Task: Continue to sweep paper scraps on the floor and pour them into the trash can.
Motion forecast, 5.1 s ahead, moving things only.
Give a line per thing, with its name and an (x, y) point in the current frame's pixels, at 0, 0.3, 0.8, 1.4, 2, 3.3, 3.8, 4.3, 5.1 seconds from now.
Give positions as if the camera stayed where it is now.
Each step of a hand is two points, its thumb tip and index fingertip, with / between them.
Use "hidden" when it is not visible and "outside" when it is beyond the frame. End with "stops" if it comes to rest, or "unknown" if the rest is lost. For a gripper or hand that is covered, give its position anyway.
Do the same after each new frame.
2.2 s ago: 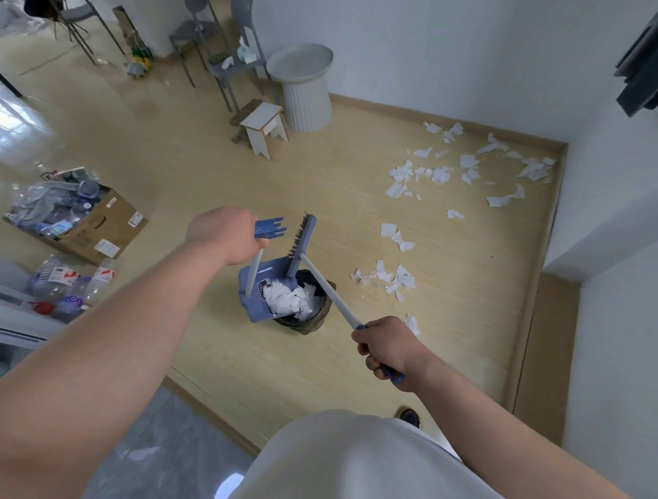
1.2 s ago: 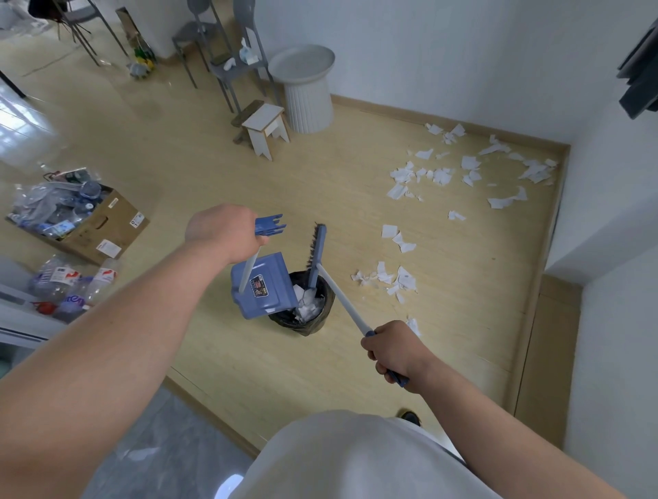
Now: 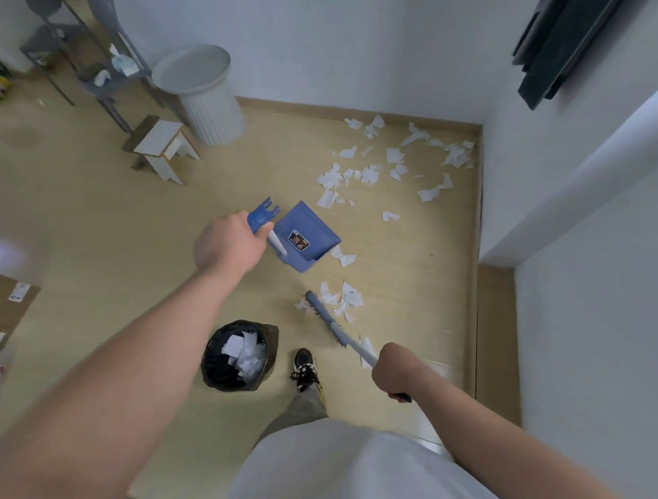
blue long-handled dustpan: (300, 239) (307, 197) (307, 172) (277, 144) (273, 129) (316, 93) (314, 128) (325, 136) (331, 146)
blue broom with white handle: (339, 331) (357, 289) (356, 295) (302, 225) (282, 205) (365, 120) (340, 115) (361, 135) (391, 111)
bunch of white paper scraps: (339, 299) (339, 299) (339, 299) (280, 179) (270, 139) (370, 62) (355, 68) (363, 81) (363, 81)
left hand: (267, 220)/(249, 236) (284, 186)/(267, 198) (283, 170)/(265, 179) (257, 149)/(242, 160) (254, 130)/(243, 143) (293, 87)/(288, 97) (295, 120)/(290, 128) (306, 136)/(299, 141) (314, 146)/(306, 152)
right hand: (393, 377)/(391, 383) (373, 336)/(370, 340) (338, 308)/(333, 308) (304, 240)/(301, 240) (308, 234)/(302, 235) (395, 127)/(391, 124) (372, 121)/(370, 125) (384, 152)/(382, 153) (410, 124)/(408, 126)

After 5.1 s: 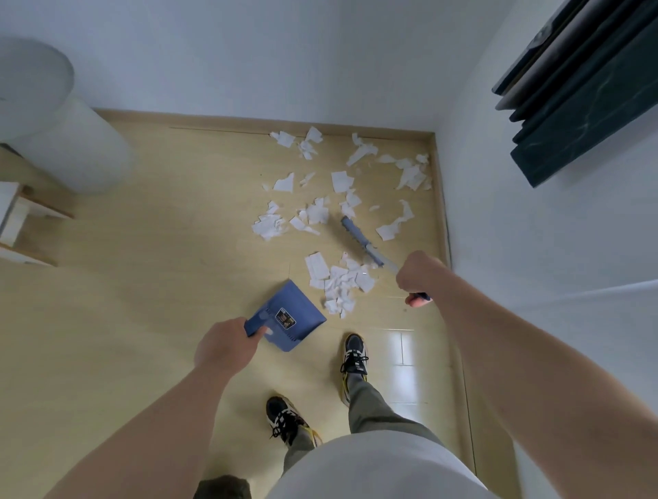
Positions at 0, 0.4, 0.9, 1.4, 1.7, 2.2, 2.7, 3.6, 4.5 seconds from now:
blue long-handled dustpan: (286, 317) (296, 306) (293, 315) (291, 323) (286, 320) (260, 331) (253, 346) (232, 407) outside
blue broom with white handle: (374, 253) (391, 265) (334, 309) (332, 319) (316, 272) (305, 268) (282, 330) (310, 386) outside
bunch of white paper scraps: (341, 282) (341, 282) (308, 290) (290, 321) (282, 319) (255, 325) (248, 341) (228, 430) outside
left hand: (258, 325)/(248, 344) (259, 328)/(248, 348) (262, 324)/(254, 342) (258, 328)/(249, 348) (255, 337)/(246, 360) (218, 367)/(217, 392) (212, 367)/(210, 389) (189, 432)/(180, 461) outside
right hand: (409, 281)/(407, 285) (416, 301)/(416, 298) (381, 343)/(384, 354) (396, 327)/(399, 336) (365, 289)/(362, 295) (340, 298)/(339, 298) (341, 348)/(342, 349) (354, 429)/(349, 434) outside

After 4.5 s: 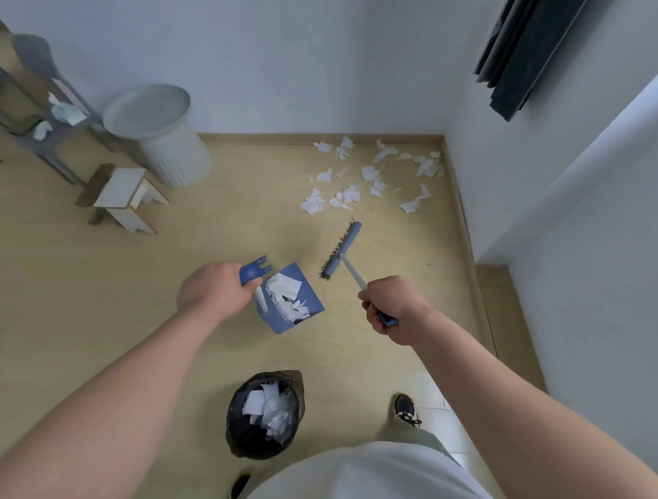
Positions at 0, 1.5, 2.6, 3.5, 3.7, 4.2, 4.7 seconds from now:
blue long-handled dustpan: (285, 299) outside outside outside outside outside outside
blue broom with white handle: (347, 264) outside outside outside outside outside outside
bunch of white paper scraps: (286, 296) outside outside outside outside outside outside
left hand: (255, 272)/(236, 287) outside outside outside outside outside outside
right hand: (366, 304)/(361, 301) outside outside outside outside outside outside

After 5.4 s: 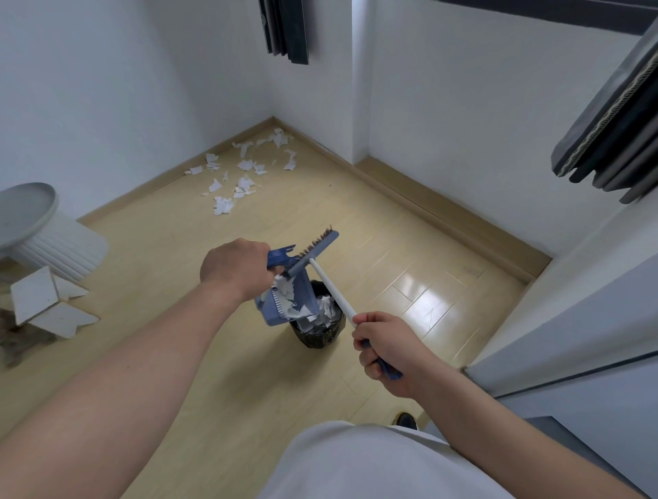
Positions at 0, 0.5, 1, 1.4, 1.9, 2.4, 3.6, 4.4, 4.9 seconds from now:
blue long-handled dustpan: (285, 298) (287, 294) (286, 292) (288, 301) (282, 289) (289, 295) (307, 284) (315, 274) (298, 273)
blue broom with white handle: (321, 274) (331, 288) (324, 271) (326, 287) (335, 284) (324, 292) (359, 287) (360, 283) (365, 281)
bunch of white paper scraps: (290, 296) (292, 291) (296, 292) (302, 303) (292, 294) (314, 305) hidden hidden hidden
left hand: (279, 259)/(264, 264) (276, 254)/(261, 258) (280, 253)/(266, 257) (280, 258)/(264, 261) (277, 257)/(261, 262) (286, 255)/(271, 258) (305, 319)/(317, 312) (325, 317)/(330, 315) unknown
right hand: (361, 339)/(352, 327) (368, 351)/(355, 338) (358, 336)/(348, 324) (362, 345)/(348, 335) (368, 343)/(354, 333) (368, 354)/(355, 342) (383, 336)/(371, 332) (383, 335)/(372, 330) (384, 327)/(372, 321)

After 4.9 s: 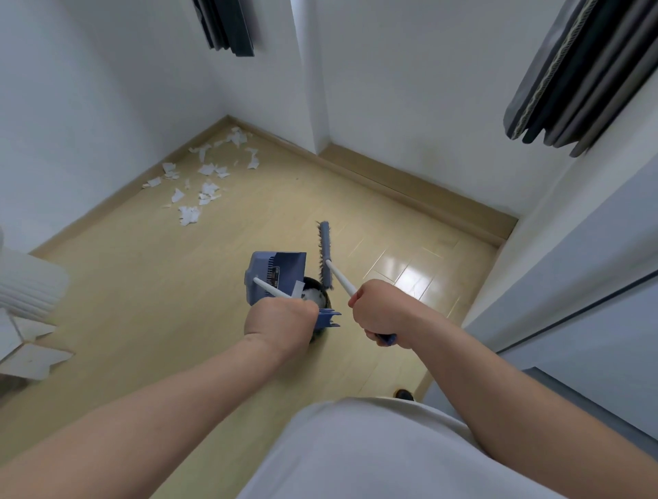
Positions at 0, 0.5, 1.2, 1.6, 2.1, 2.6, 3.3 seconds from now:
blue long-handled dustpan: (266, 272) (248, 274) (127, 291) (102, 244) (61, 168) (57, 123) (114, 84)
blue broom with white handle: (334, 270) (301, 269) (166, 238) (119, 210) (72, 133) (67, 92) (167, 67)
right hand: (360, 312)/(348, 309) (327, 316)/(318, 309) (193, 289)/(184, 289) (140, 239)/(132, 241) (89, 157)/(88, 161) (77, 112)/(79, 116) (163, 79)/(169, 84)

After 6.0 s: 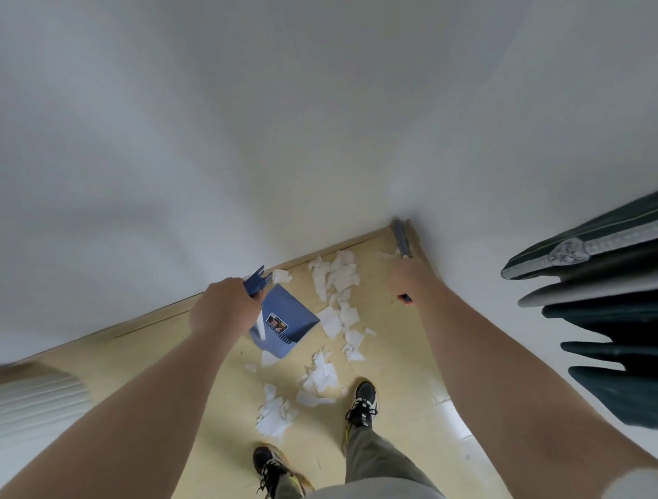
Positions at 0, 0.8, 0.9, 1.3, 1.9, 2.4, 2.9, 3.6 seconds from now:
blue long-handled dustpan: (277, 323) (210, 372) (175, 395) (13, 478) outside outside outside outside
blue broom with white handle: (403, 247) (277, 308) (251, 319) (174, 424) (98, 378) (133, 459) (182, 489) (350, 476)
bunch of white paper scraps: (329, 324) (268, 346) (244, 362) (158, 455) (116, 477) (147, 490) (307, 412) (307, 412)
left hand: (258, 285)/(243, 307) (173, 337)/(161, 362) (140, 350)/(127, 375) (5, 428)/outside outside outside outside outside
right hand: (395, 286)/(393, 289) (309, 364)/(304, 371) (289, 378)/(286, 380) (214, 477)/(217, 457) (138, 443)/(130, 449) outside outside outside

